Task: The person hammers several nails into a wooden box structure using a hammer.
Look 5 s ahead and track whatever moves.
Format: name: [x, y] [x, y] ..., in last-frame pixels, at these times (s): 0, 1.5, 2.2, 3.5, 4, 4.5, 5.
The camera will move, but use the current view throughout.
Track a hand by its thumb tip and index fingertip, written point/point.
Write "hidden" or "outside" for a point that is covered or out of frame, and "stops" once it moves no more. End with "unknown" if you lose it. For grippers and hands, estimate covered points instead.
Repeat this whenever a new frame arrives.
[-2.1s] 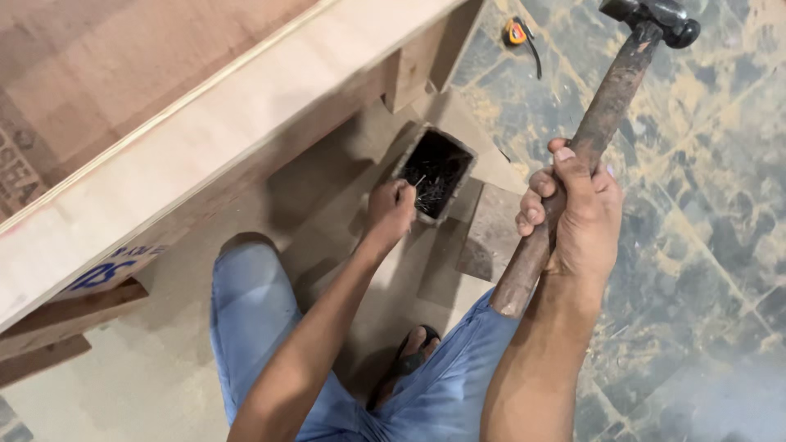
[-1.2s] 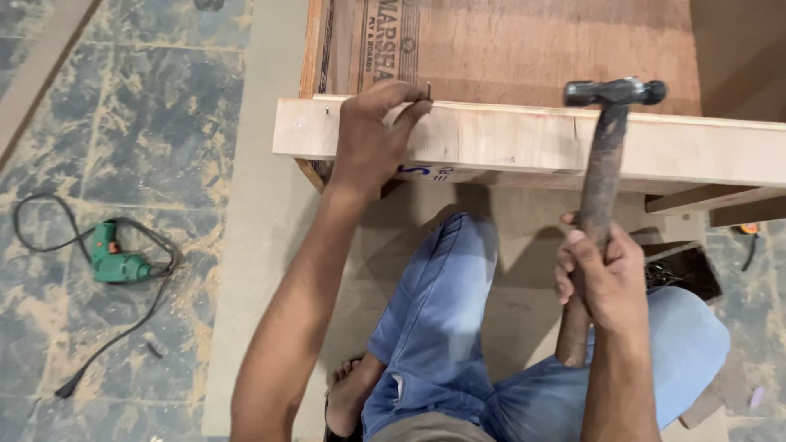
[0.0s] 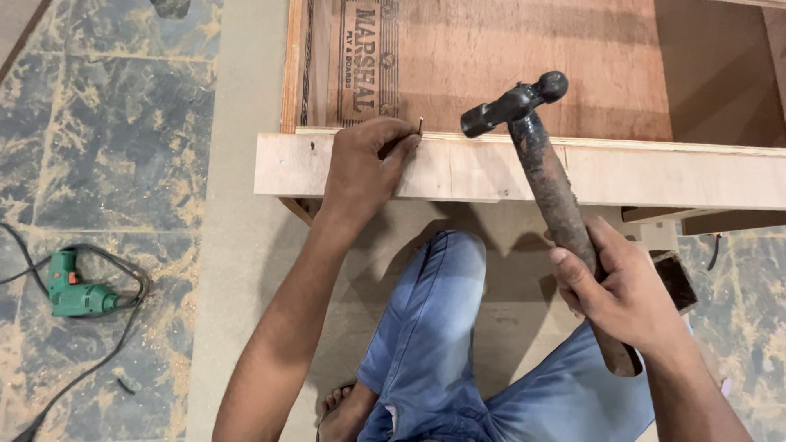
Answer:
ball-peen hammer with wooden handle: [562, 215] [556, 195] [534, 198] [603, 170] [676, 179] [528, 209] [720, 208]
thin steel nail: [420, 126] [425, 134] [423, 142] [420, 149] [435, 170] stops
left hand: [415, 139]/[412, 133] [415, 149]/[412, 137] [416, 157]/[413, 143] [414, 159]/[412, 147] [460, 240]/[421, 216] [497, 187]/[478, 168] [501, 195]/[479, 167]
right hand: [554, 254]/[559, 256] [560, 242]/[578, 225] [543, 241]/[576, 226] [596, 244]/[654, 172] [587, 256]/[606, 252] [551, 257]/[561, 234] [630, 245]/[638, 220]

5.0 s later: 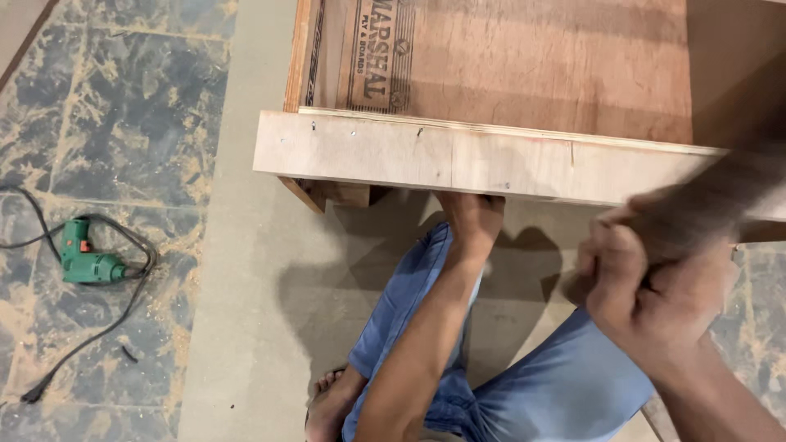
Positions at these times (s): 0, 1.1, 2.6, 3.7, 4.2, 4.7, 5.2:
ball-peen hammer with wooden handle: [712, 196] [588, 137] [535, 115] outside outside outside outside
left hand: [500, 184]/[477, 153] [378, 183]/[369, 155] [400, 227]/[385, 241] [574, 295]/[572, 284] [561, 281]/[560, 278] [566, 291]/[558, 287] [640, 300]/[636, 301]
right hand: [616, 231]/[629, 208] [561, 228]/[585, 197] [531, 214]/[586, 129] outside outside outside [767, 343]/[758, 348]

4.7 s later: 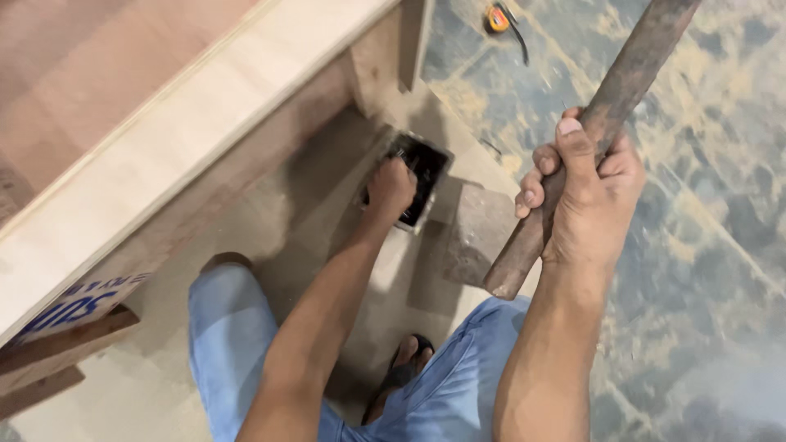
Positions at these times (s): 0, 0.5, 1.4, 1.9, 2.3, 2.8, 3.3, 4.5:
ball-peen hammer with wooden handle: [602, 120] [534, 98] [424, 167] [437, 124] [463, 115] [436, 109] [405, 108] [361, 69]
thin steel nail: hidden [386, 160] [239, 88] [238, 69] [229, 71] [247, 84] [239, 79] [260, 88]
left hand: [406, 172]/[401, 173] [378, 177]/[381, 178] [194, 85]/[189, 72] [230, 91]/[213, 82] [224, 84]/[215, 76] [231, 92]/[222, 84] [227, 87]/[223, 80] [244, 101]/[232, 90]
right hand: [570, 120]/[571, 122] [504, 109]/[509, 118] [388, 219]/[400, 198] [425, 175]/[427, 167] [455, 166]/[449, 155] [436, 160]/[431, 144] [410, 159]/[409, 148] [387, 110]/[411, 91]

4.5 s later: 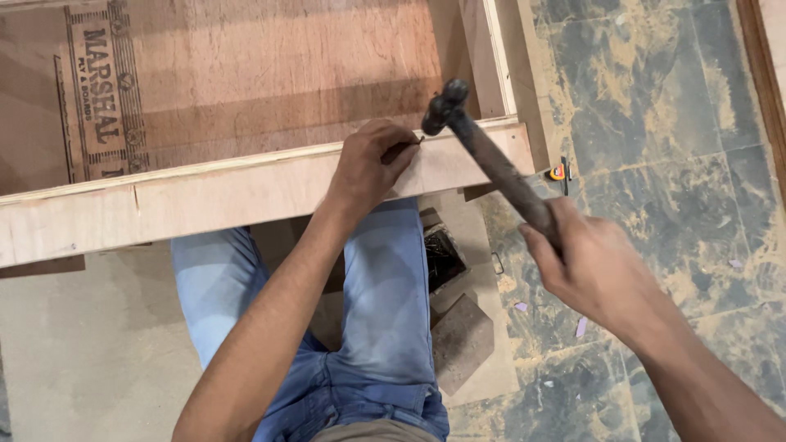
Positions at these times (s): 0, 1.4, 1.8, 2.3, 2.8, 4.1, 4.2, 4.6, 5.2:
ball-peen hammer with wooden handle: [522, 196] [582, 183] [577, 214] [504, 196] [643, 305] [687, 303] [633, 225] [608, 221] [536, 213]
thin steel nail: [420, 140] [425, 145] [449, 142] stops
left hand: [417, 152]/[414, 140] [419, 154]/[415, 142] [395, 160]/[393, 152] [420, 227]/[421, 224] [403, 237]/[406, 231] [520, 191]/[490, 169] [519, 189]/[489, 169] [514, 188]/[486, 170] [519, 182]/[493, 162]
right hand: [525, 233]/[546, 230] [537, 233]/[550, 223] [529, 239]/[539, 242] [517, 254]/[534, 228] [543, 261]/[565, 246] [618, 303]/[621, 301] [559, 284]/[576, 275] [526, 261]/[543, 238] [528, 260]/[547, 243]

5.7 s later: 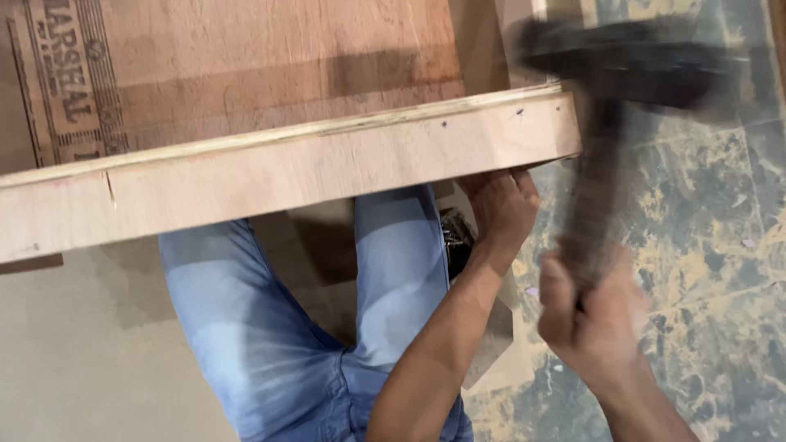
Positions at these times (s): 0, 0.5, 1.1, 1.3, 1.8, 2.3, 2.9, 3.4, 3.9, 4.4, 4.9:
ball-peen hammer with wooden handle: [596, 184] [609, 175] [514, 182] [556, 180] [650, 240] [735, 385] [668, 322] [661, 316] [658, 334] [433, 295] [363, 276]
thin steel nail: hidden hidden hidden hidden hidden hidden hidden hidden [421, 261] [192, 187] [180, 152]
left hand: [520, 161]/[495, 141] [524, 171]/[498, 147] [514, 179]/[490, 146] [503, 176]/[485, 153] [450, 220]/[455, 189] [457, 228]/[455, 221] [448, 216]/[453, 201] [443, 219]/[442, 205] [403, 266]/[411, 252] [193, 196]/[188, 182] [181, 163]/[179, 155]
right hand: [543, 265]/[566, 240] [546, 247]/[572, 225] [518, 241]/[541, 212] [520, 245]/[549, 224] [598, 290]/[670, 259] [697, 356]/[742, 353] [615, 330]/[631, 325] [602, 356]/[608, 352] [604, 349]/[620, 334] [414, 335]/[411, 307] [354, 307]/[350, 294]

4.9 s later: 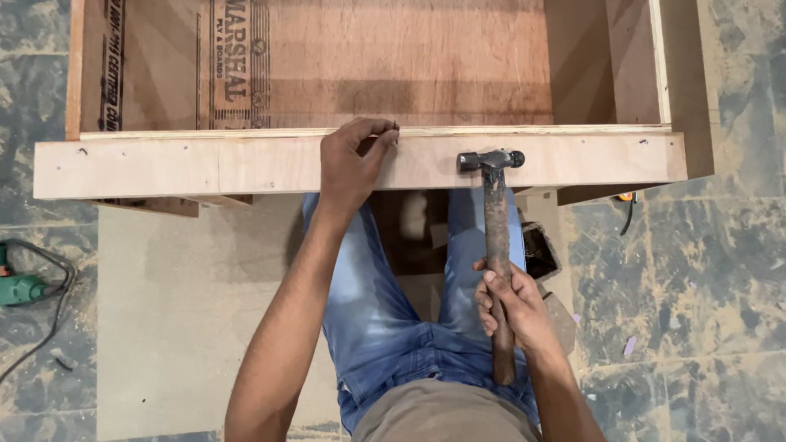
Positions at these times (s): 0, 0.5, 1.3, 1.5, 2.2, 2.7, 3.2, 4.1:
ball-peen hammer with wooden handle: [497, 252] [497, 254] [497, 252] [497, 251] [499, 251] [517, 209] [527, 165] [540, 165]
thin steel nail: [397, 126] [400, 127] [403, 125] [402, 125] [400, 127] [404, 132] [405, 137] [401, 145]
left hand: [395, 135]/[393, 130] [397, 136]/[392, 131] [401, 133]/[395, 130] [401, 133]/[395, 131] [399, 135]/[392, 131] [399, 143]/[393, 134] [399, 145]/[394, 135] [399, 152]/[395, 142]
right hand: [491, 274]/[477, 269] [488, 274]/[475, 266] [486, 275]/[474, 265] [485, 274]/[474, 264] [493, 269]/[480, 256] [521, 247]/[536, 213] [524, 219]/[546, 202] [530, 225]/[551, 205]

